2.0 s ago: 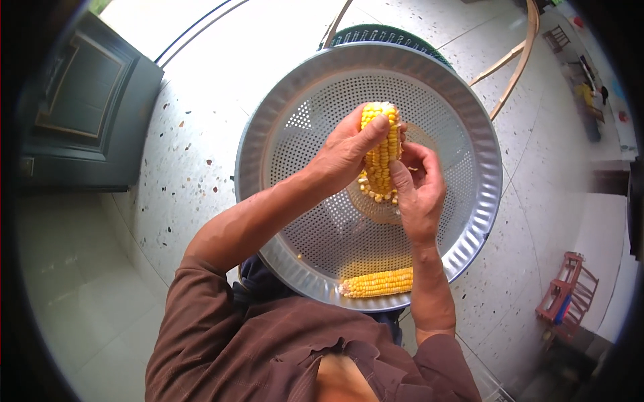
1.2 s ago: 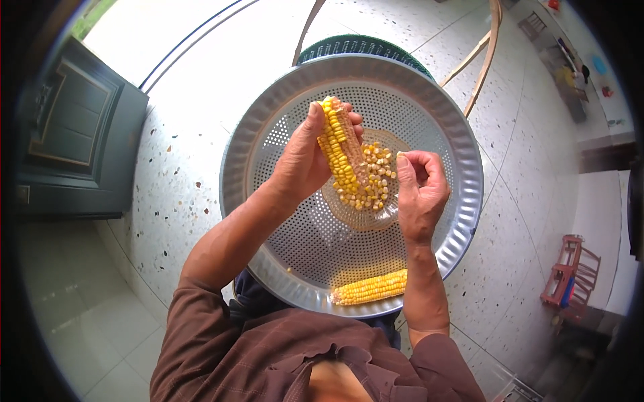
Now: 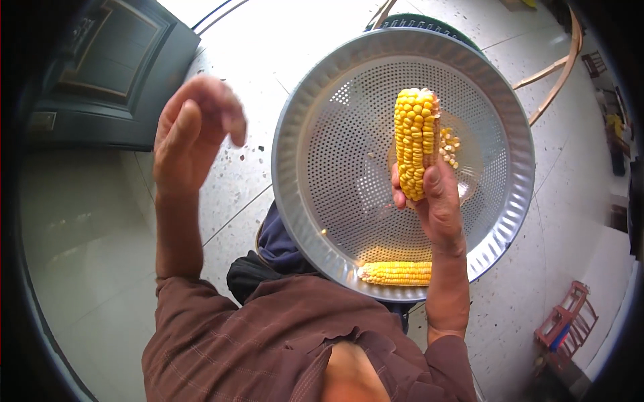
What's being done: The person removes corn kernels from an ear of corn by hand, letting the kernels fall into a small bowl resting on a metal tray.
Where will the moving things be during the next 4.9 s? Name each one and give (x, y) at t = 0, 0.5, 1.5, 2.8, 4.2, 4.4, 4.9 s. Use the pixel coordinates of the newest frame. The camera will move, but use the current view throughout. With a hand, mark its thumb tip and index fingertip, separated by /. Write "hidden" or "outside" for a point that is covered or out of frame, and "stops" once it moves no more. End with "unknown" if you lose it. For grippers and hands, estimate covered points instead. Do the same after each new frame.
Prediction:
partly shelled ear of yellow corn: (417, 143) (401, 146) hidden (384, 153) (443, 133) (436, 133) (428, 137)
left hand: (189, 109)/(231, 101) (252, 270)/(253, 260) (262, 265)/(263, 263) (292, 258)/(294, 255) (457, 66)/(466, 95) (436, 68)/(461, 102) (446, 89)/(446, 105)
right hand: (441, 168)/(403, 151) (426, 171)/(391, 153) unknown

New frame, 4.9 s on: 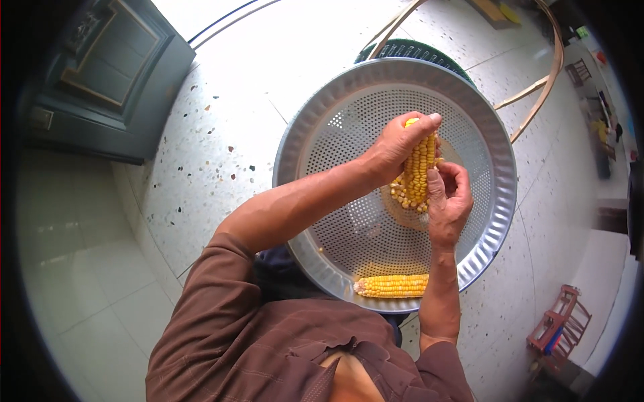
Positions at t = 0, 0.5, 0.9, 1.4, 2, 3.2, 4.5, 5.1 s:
left hand: (438, 116)/(437, 130) (445, 138)/(435, 136) (442, 139)/(432, 135) (437, 120)/(435, 131) (430, 106)/(430, 125) (440, 137)/(429, 138) (442, 141)/(430, 139) (444, 141)/(431, 140)

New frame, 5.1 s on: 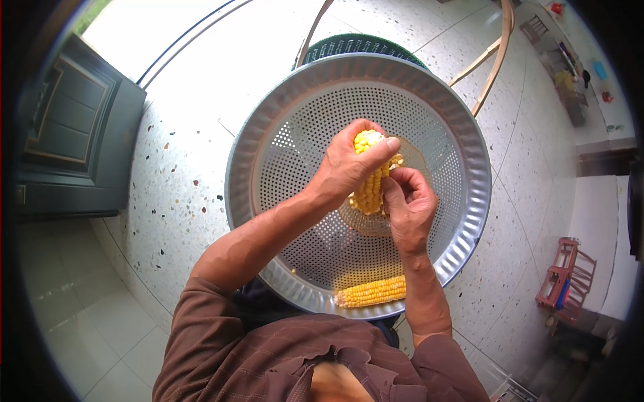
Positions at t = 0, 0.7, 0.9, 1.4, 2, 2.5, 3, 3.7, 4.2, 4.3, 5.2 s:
partly shelled ear of yellow corn: (370, 172) (359, 160) (367, 168) (373, 173) (372, 171) (370, 170) (370, 170) (374, 175) stops
left hand: (397, 142)/(385, 141) (353, 99)/(370, 115) (364, 107)/(380, 125) (395, 140)/(391, 141) (391, 137)/(387, 139) (381, 125)/(382, 134) (380, 124)/(383, 134) (397, 145)/(390, 144) (388, 137)/(386, 141) (387, 137)/(386, 142) (364, 114)/(387, 140)
right hand: (385, 180)/(387, 176) (399, 168)/(397, 165) (392, 171)/(381, 169) (397, 173)/(374, 151) (386, 175)/(393, 162) (396, 176)/(403, 175) (388, 174)/(393, 164) (397, 172)/(378, 153) (386, 177)/(398, 165) (385, 178)/(394, 171) (396, 174)/(401, 173)

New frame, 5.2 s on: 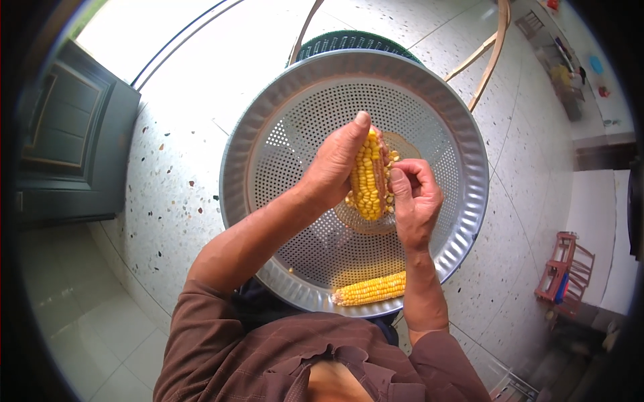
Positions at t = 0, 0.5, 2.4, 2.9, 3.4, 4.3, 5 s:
partly shelled ear of yellow corn: (369, 173) (371, 178) (398, 160) (372, 141) (389, 167) (394, 168) (370, 151)
left hand: (358, 112)/(381, 137) (356, 119)/(380, 136) (404, 191)/(390, 137) (383, 136)/(383, 130) (390, 145)/(398, 150) (402, 165)/(396, 149) (361, 117)/(383, 128)
right hand: (391, 171)/(396, 170) (380, 176)/(390, 157) (422, 162)/(413, 155) (399, 171)/(400, 171) (411, 165)/(415, 164) (413, 169)/(415, 166) (396, 174)/(399, 175)

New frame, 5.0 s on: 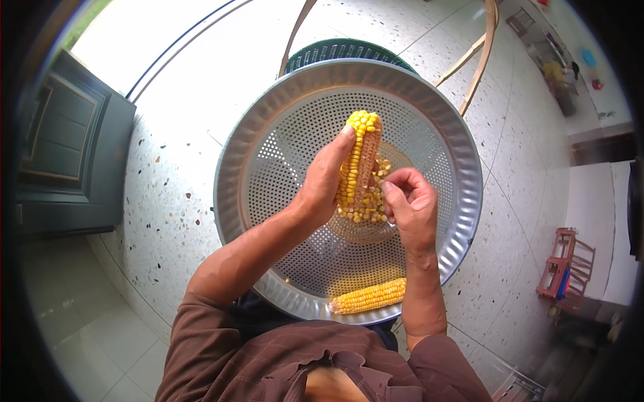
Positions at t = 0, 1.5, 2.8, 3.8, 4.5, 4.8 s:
partly shelled ear of yellow corn: (358, 161) (375, 184) (364, 173) (385, 182) (390, 178) (380, 160)
left hand: (347, 128)/(371, 137) (381, 161)/(389, 170) (353, 138)/(382, 157) (392, 178)/(388, 169) (393, 192)/(386, 152) (388, 175)/(378, 138)
right hand: (386, 182)/(388, 183) (391, 179)/(396, 177) (385, 187)/(393, 191) (412, 175)/(408, 176) (423, 172)/(406, 171) (409, 177)/(393, 180)

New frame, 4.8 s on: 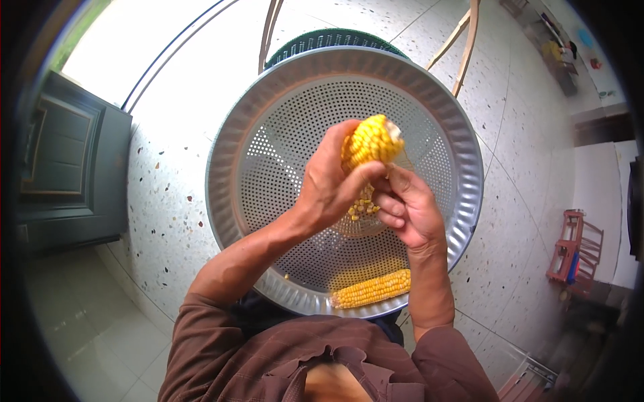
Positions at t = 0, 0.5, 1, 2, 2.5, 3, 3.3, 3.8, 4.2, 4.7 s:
partly shelled ear of yellow corn: (368, 149) (352, 156) (370, 170) (374, 169) (371, 171) (342, 147) (364, 170) (374, 172) stops
left hand: (377, 164)/(364, 126) (346, 128)/(366, 133) (376, 155)/(380, 152) (382, 163)/(379, 141) (376, 152)/(383, 144) (328, 107)/(356, 123) (371, 144)/(381, 150) (389, 167)/(384, 144) stops
right hand: (400, 164)/(384, 169) (375, 179)/(374, 178) (414, 159)/(387, 143) (405, 161)/(383, 145) (398, 162)/(406, 162) (383, 167)/(387, 165) (411, 158)/(392, 144) (413, 157)/(383, 148) (411, 158)/(383, 147) (407, 160)/(383, 146)

